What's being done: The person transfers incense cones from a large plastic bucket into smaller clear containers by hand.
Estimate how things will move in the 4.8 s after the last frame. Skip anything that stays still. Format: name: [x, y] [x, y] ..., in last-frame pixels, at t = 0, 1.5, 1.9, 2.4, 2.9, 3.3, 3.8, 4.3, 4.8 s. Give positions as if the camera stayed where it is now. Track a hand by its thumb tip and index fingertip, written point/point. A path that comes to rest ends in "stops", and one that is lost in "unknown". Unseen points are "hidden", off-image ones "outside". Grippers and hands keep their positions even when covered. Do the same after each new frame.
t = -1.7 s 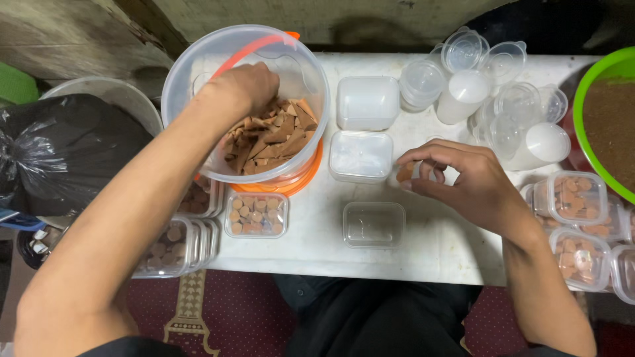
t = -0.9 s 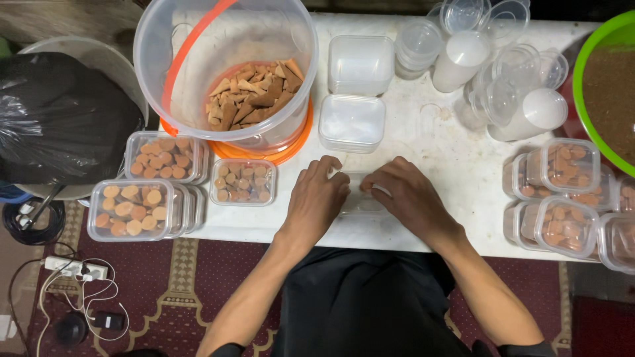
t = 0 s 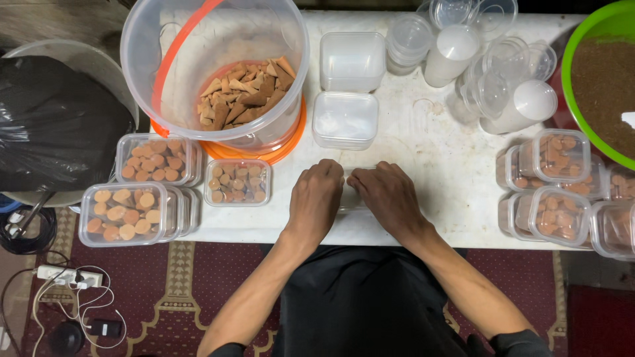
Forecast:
left hand: [336, 182]/[336, 181] [314, 196]/[315, 183] [173, 45]/[180, 41] [211, 109]/[215, 95] [217, 107]/[233, 83] [212, 99]/[224, 70] [213, 98]/[220, 78] [204, 90]/[209, 82] [223, 82]/[236, 70]
right hand: [352, 181]/[358, 182] [377, 141]/[374, 136] [252, 65]/[259, 57] [264, 64]/[257, 65] [242, 72]/[246, 71] [243, 72]/[258, 77] [248, 80]/[264, 74] [258, 75]/[261, 54] [258, 63]/[248, 80]

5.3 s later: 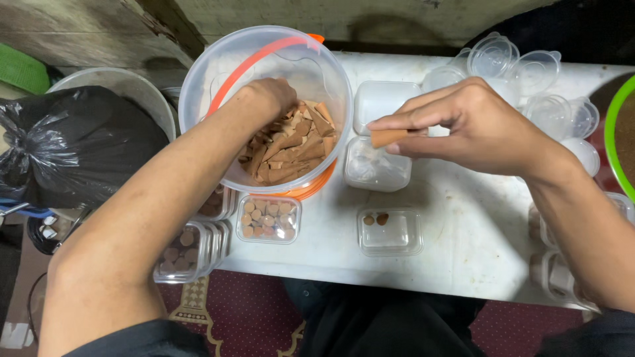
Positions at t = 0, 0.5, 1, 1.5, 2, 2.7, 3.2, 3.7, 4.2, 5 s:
orange-brown incense cone: [389, 137] [438, 202] [414, 224] [412, 220] [410, 217] hidden hidden [406, 218] stops
left hand: [283, 113]/[283, 115] [272, 106]/[264, 104] [402, 220]/[403, 219] [392, 218]/[404, 219] [386, 219]/[393, 222] [391, 216]/[395, 219] [393, 219]/[396, 217] [365, 248]/[371, 234] [238, 110]/[249, 104] [250, 131]/[267, 119]
right hand: [394, 149]/[373, 136] [449, 214]/[427, 200] [418, 228]/[414, 222] [415, 222]/[420, 221] [419, 222]/[421, 215] [414, 219]/[418, 216] [412, 222]/[417, 220] [434, 180]/[432, 176] [316, 112]/[318, 97] [293, 125]/[294, 110]

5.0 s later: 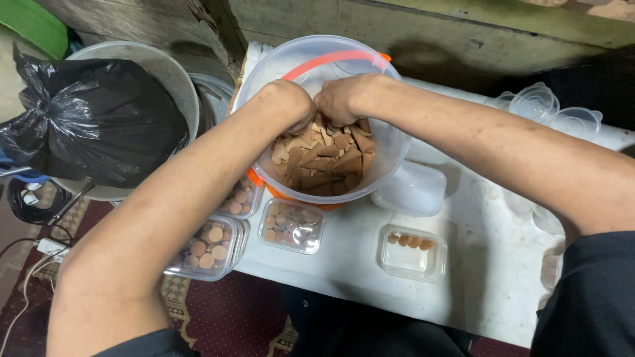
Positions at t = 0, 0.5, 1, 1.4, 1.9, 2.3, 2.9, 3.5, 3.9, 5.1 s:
tan incense cone: hidden hidden hidden hidden [383, 148] [400, 252] hidden hidden hidden hidden
tan incense cone: hidden hidden [341, 111] [360, 105] [474, 193] [436, 260] [414, 256] [406, 253] stops
left hand: [283, 132]/[298, 123] [279, 141]/[308, 122] [285, 149]/[333, 118] [304, 142]/[313, 130] [397, 162]/[397, 163] [404, 262]/[408, 258] [387, 249]/[395, 243] [388, 251]/[402, 247] [387, 250]/[398, 248] [385, 248]/[395, 247]
right hand: [332, 134]/[334, 120] [334, 141]/[337, 132] [339, 125]/[363, 113] [362, 108]/[363, 97] [478, 197]/[479, 180] [446, 263]/[441, 254] [420, 263]/[417, 256] [410, 257]/[411, 253] stops

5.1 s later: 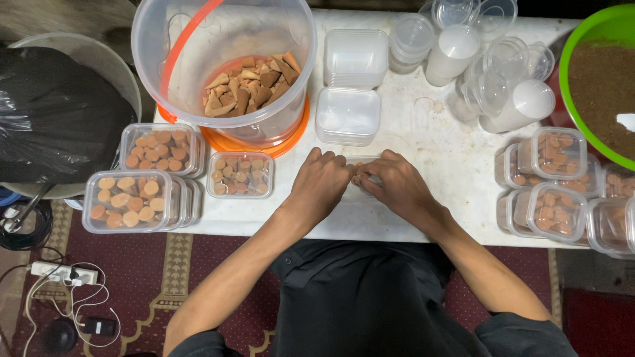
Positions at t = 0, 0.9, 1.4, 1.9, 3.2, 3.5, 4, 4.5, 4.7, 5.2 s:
light tan incense cone: hidden hidden hidden hidden hidden hidden hidden hidden [349, 135] [373, 179]
light tan incense cone: hidden hidden hidden hidden hidden hidden hidden [377, 102] [407, 153] [389, 175]
left hand: [337, 178]/[346, 175] [336, 174]/[343, 172] [331, 179]/[333, 170] [251, 101]/[266, 95] [230, 97]/[213, 93] [224, 102]/[211, 97] [223, 86]/[229, 69] unknown
right hand: [360, 182]/[360, 174] [364, 175]/[363, 162] [358, 181]/[358, 173] [372, 134]/[372, 126] [263, 76]/[271, 77] [258, 73]/[272, 71] [265, 56]/[275, 51] [371, 112]/[374, 99] [403, 160]/[400, 146] [394, 177]/[390, 166]

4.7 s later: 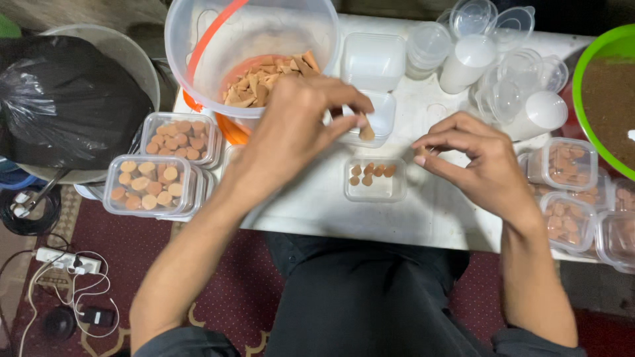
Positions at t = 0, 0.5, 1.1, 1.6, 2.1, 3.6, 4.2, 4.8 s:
light tan incense cone: [365, 130] [382, 180] [389, 183] [389, 182] [390, 181] [377, 179] stops
light tan incense cone: [420, 152] [398, 176] [405, 183] hidden hidden [390, 180] stops
left hand: [372, 124]/[367, 115] [380, 176]/[382, 178] [378, 176]/[387, 174] [377, 181]/[387, 172] [379, 182]/[387, 174] [261, 80]/[264, 75] [235, 55]/[247, 51] [247, 66]/[255, 57]
right hand: [414, 160]/[412, 145] [403, 178]/[400, 168] [396, 183]/[394, 176] [397, 185]/[402, 180] [396, 182]/[402, 179] [382, 90]/[387, 88] [283, 54]/[284, 53] [282, 61]/[283, 56]

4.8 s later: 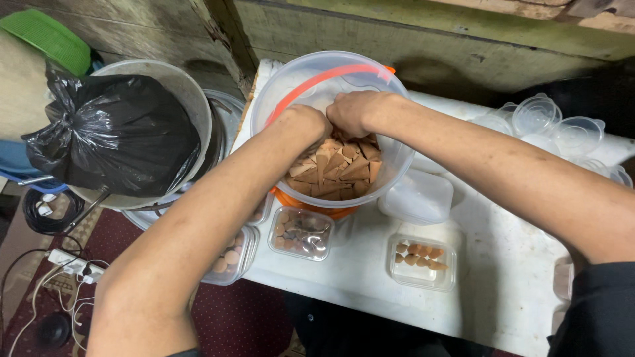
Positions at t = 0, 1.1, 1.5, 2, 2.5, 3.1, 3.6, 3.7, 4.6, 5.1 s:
pale tan incense cone: hidden hidden hidden hidden hidden [431, 269] [408, 279] [407, 278] hidden hidden
brown incense cone: hidden hidden hidden hidden [356, 132] [490, 265] [428, 280] [424, 280] [419, 280] [416, 279]
left hand: [307, 131]/[314, 121] [312, 116]/[311, 109] [302, 112]/[306, 110] [299, 114]/[303, 113] [303, 129]/[298, 118] [427, 265]/[433, 262] [402, 272]/[404, 274] [397, 270]/[401, 273] [389, 270]/[398, 275] [392, 271]/[402, 274]
right hand: [345, 135]/[344, 129] [338, 152]/[336, 140] [338, 156]/[334, 144] [335, 153]/[338, 136] [366, 134]/[353, 126] [485, 273]/[478, 251] [430, 286]/[427, 274] [428, 286]/[425, 275] [419, 276]/[422, 276] [426, 276]/[427, 269]

